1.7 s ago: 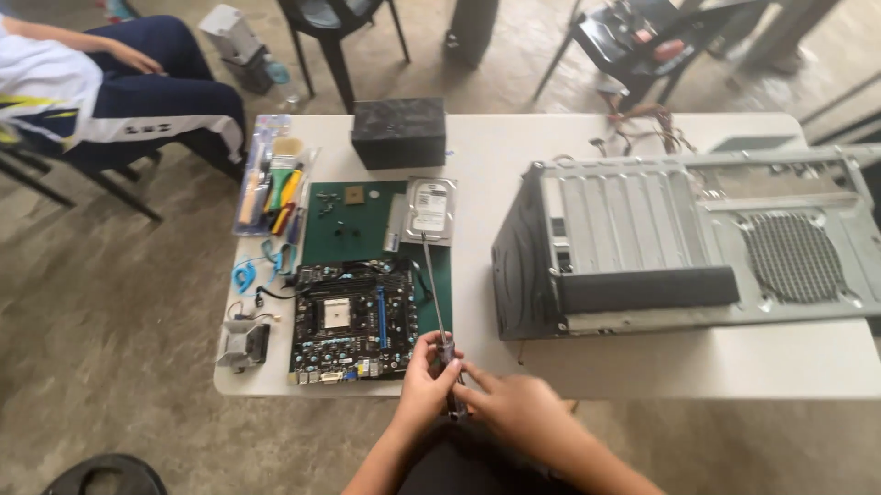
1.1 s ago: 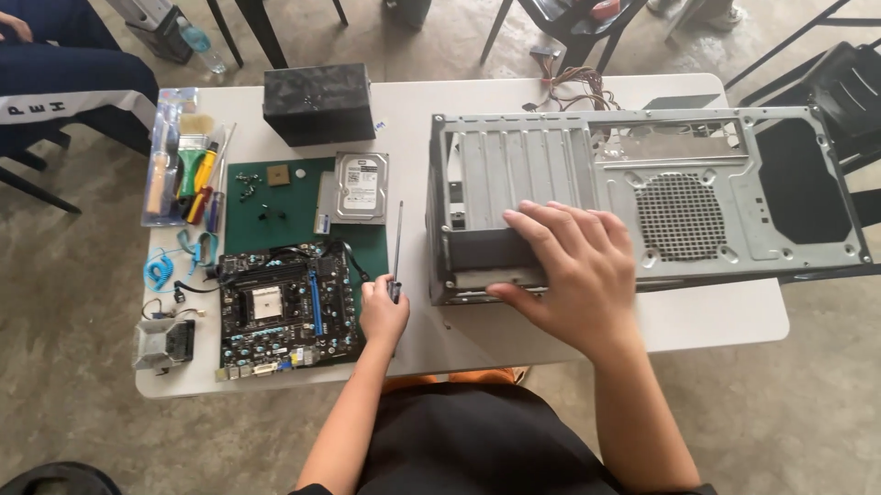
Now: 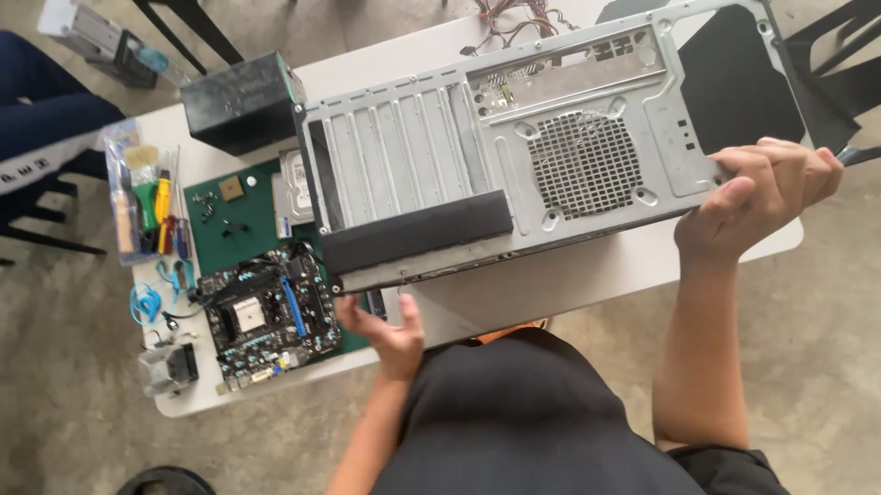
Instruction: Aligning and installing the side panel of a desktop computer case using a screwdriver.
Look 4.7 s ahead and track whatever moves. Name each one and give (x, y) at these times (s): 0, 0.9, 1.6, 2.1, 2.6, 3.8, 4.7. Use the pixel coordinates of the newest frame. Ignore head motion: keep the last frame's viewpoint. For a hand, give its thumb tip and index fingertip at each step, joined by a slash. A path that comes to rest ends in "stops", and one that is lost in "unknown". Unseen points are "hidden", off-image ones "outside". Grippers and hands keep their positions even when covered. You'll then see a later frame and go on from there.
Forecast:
desktop computer case: (551, 158) (550, 156) (545, 202) (598, 298) (587, 282) (582, 269) (580, 252)
left hand: (404, 299)/(349, 299) (459, 286)/(434, 248) (495, 277)/(485, 255) (490, 270)/(479, 264) (495, 273)/(478, 253) (471, 285)/(483, 258) (358, 305)/(373, 295)
right hand: (756, 183)/(712, 167) (479, 232)/(494, 244) (479, 282)/(495, 267) (497, 297)/(494, 271) (499, 261)/(498, 254) (515, 259)/(508, 264) (508, 251)/(505, 261)

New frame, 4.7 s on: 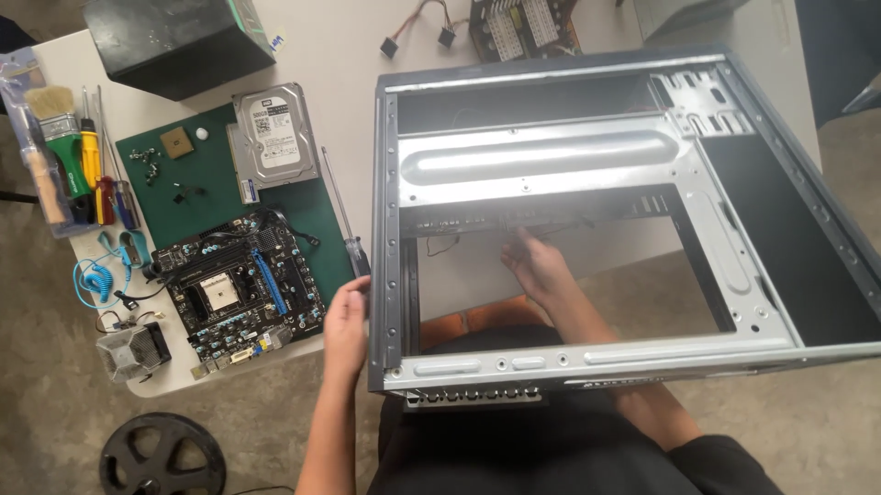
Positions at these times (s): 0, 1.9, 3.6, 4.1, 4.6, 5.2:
desktop computer case: (599, 227) (567, 225) hidden hidden (545, 154) (575, 256)
black side panel: hidden (860, 107) (781, 52) (804, 52) outside outside
left hand: (350, 294)/(366, 279) (438, 339)/(452, 325) unknown
right hand: (519, 227)/(513, 234) (573, 367)/(568, 359) (795, 143)/(769, 159) (807, 152)/(799, 157) outside outside/(832, 433)

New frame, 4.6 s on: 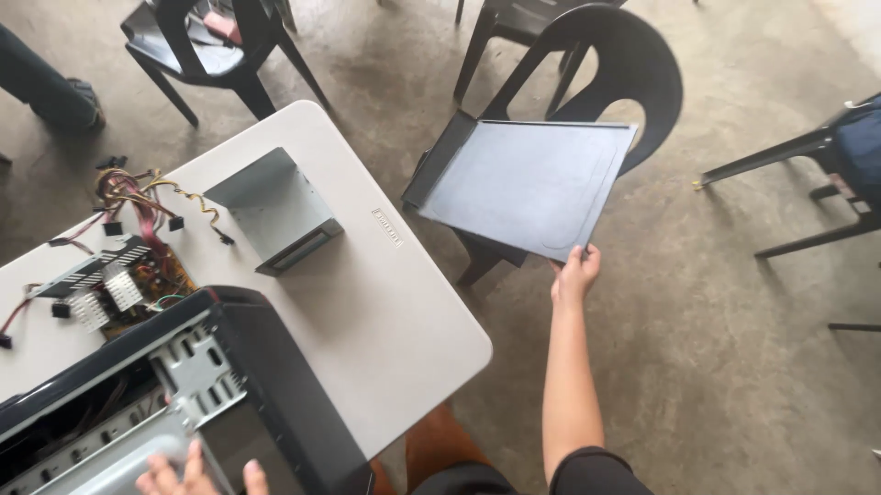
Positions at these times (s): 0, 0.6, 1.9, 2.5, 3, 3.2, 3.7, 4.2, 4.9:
desktop computer case: (172, 412) outside stops
black side panel: (530, 186) (370, 491) outside outside outside outside outside outside outside
left hand: (253, 469)/(193, 445) outside outside outside outside outside outside outside outside
right hand: (580, 244)/(584, 241) outside outside outside outside outside outside outside outside

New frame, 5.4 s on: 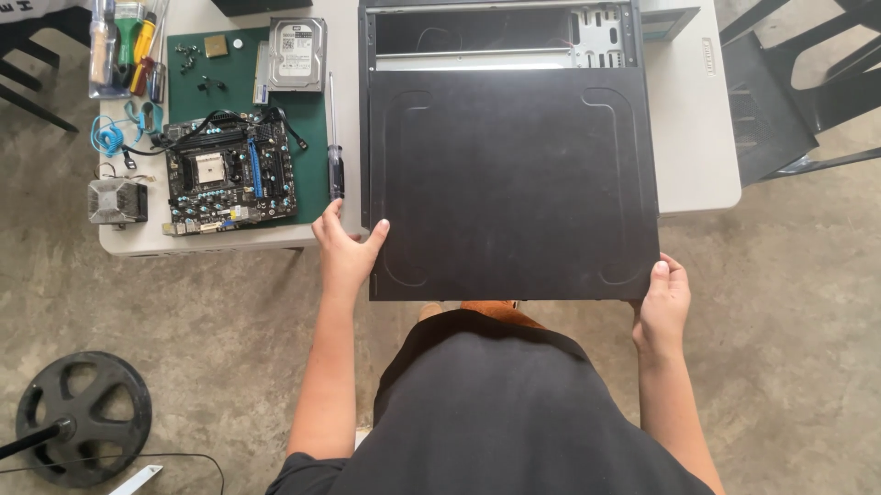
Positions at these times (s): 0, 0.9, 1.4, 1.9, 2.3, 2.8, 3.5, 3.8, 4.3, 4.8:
black side panel: (512, 183) (508, 152) (507, 155) (511, 151) (512, 148) (509, 151) (507, 157) (506, 153) (503, 139) (496, 124)
left hand: (386, 223)/(338, 204) (382, 184)/(355, 157) (374, 182)/(352, 159) (372, 216)/(354, 218) (366, 208)/(361, 202) (372, 213)/(336, 200) (364, 221)/(344, 214) (367, 218)/(341, 210) (369, 196)/(343, 179) (372, 179)/(355, 172)
right hand: (664, 263)/(654, 255) (662, 228)/(654, 220) (667, 235)/(654, 224) (674, 235)/(660, 223) (665, 238)/(653, 225) (661, 229)/(649, 220) (653, 232)/(632, 223) (647, 231)/(626, 227) (643, 216)/(652, 212) (644, 200)/(642, 203)

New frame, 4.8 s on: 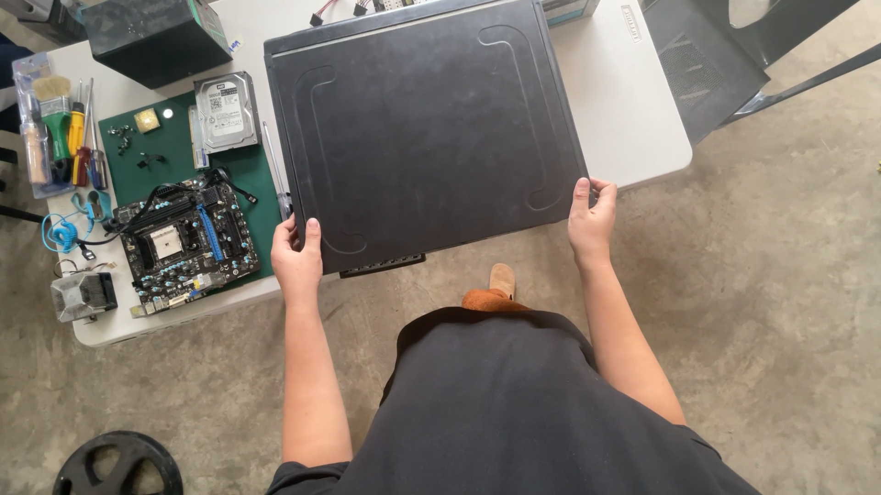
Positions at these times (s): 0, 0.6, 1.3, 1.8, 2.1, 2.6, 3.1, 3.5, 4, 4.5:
desktop computer case: (424, 138) (428, 131) (426, 122) (430, 110) (415, 113) (418, 113) (405, 107) (405, 111) (406, 106) (400, 80)
black side panel: (424, 138) (429, 132) (428, 124) (431, 118) (415, 121) (421, 130) (408, 125) (407, 124) (409, 116) (403, 85)
open power supply with wires: outside outside outside outside outside (420, 4) (419, 5) outside outside outside
grey U-shaped metal cover: (570, 11) (570, 11) (570, 11) (570, 11) (570, 11) (570, 11) (570, 11) outside outside outside
left hand: (315, 218)/(299, 214) (359, 263)/(303, 210) (360, 260)/(318, 210) (356, 189)/(312, 166) (346, 189)/(301, 168) (345, 188)/(299, 160) (337, 177)/(291, 157) (337, 172)/(294, 156) (342, 164)/(296, 151) (340, 142)/(291, 128)
right hand: (588, 180)/(588, 183) (561, 209)/(597, 147) (558, 200)/(591, 147) (560, 204)/(581, 130) (599, 107)/(579, 112) outside outside outside outside outside

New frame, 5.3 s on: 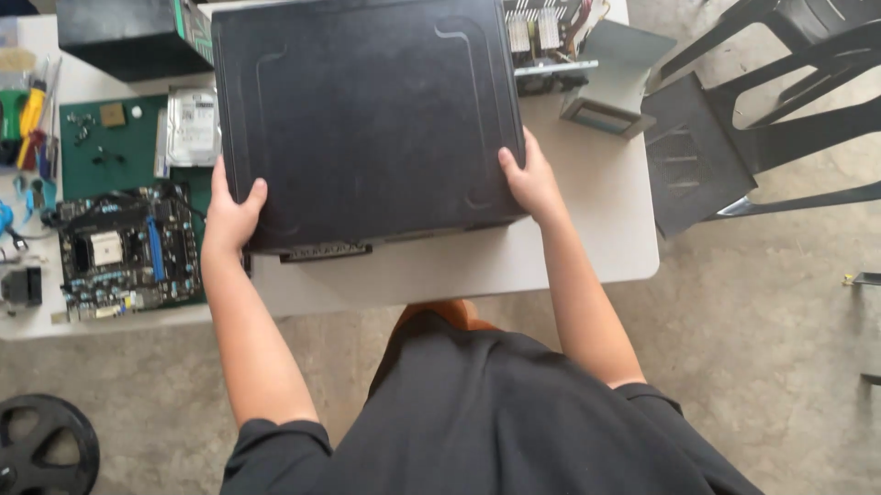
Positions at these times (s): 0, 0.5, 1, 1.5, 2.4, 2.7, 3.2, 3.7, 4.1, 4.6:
desktop computer case: (369, 131) (377, 136) (391, 131) (377, 132) stops
left hand: (263, 181)/(219, 154) (259, 173)/(222, 148) (259, 174)/(225, 150) (134, 178)/(151, 171) (79, 122)/(82, 119) (73, 115)/(80, 113) (85, 112)/(89, 112) (84, 125)/(92, 123) (84, 128)/(90, 123) (69, 135)/(89, 129)

